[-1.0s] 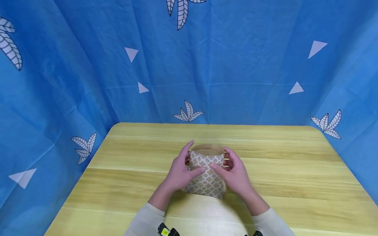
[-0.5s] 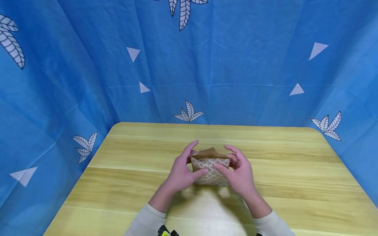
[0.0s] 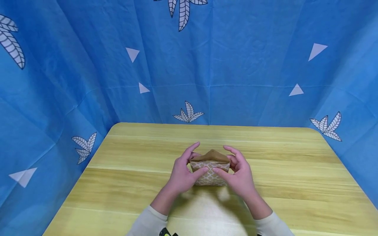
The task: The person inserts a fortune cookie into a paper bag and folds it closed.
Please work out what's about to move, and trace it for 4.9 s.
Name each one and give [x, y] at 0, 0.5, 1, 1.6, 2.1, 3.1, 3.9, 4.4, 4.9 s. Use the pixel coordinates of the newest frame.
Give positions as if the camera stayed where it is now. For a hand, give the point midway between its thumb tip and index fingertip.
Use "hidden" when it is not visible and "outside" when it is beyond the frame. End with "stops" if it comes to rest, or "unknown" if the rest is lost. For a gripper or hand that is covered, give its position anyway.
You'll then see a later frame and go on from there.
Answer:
left hand: [205, 155] [206, 156] [207, 157] [207, 157] [208, 157] [207, 158] [204, 158] [206, 159] [206, 163]

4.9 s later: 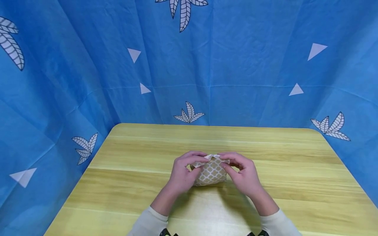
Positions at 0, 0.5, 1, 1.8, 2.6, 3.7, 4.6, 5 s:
left hand: [207, 163] [207, 162] [205, 155] [202, 154] [200, 153] [207, 151] [193, 146] [192, 146]
right hand: [222, 161] [223, 161] [227, 158] [221, 154] [234, 154] [222, 156] [226, 153] [224, 159]

